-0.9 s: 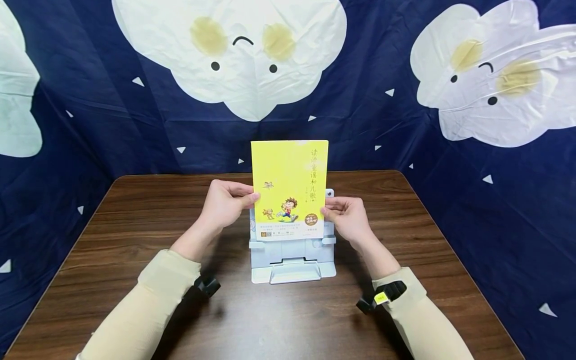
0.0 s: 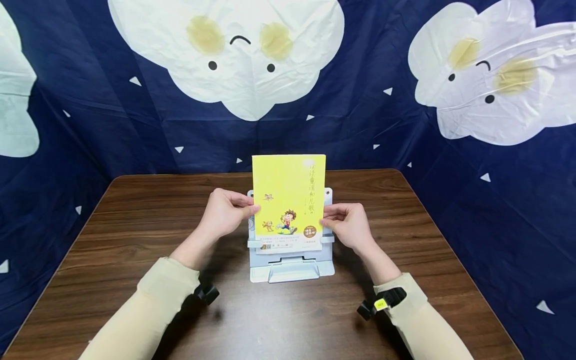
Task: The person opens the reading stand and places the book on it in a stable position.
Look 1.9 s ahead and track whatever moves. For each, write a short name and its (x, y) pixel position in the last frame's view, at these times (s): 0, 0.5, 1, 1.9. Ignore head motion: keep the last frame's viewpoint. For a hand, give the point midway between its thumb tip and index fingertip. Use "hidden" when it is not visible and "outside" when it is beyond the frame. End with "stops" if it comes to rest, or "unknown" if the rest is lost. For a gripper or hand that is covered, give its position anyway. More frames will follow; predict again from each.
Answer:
yellow children's book: (289, 205) (289, 212) (290, 217) (289, 220)
left hand: (249, 206) (250, 214) (251, 218) (251, 222)
right hand: (313, 217) (313, 224) (314, 229) (314, 230)

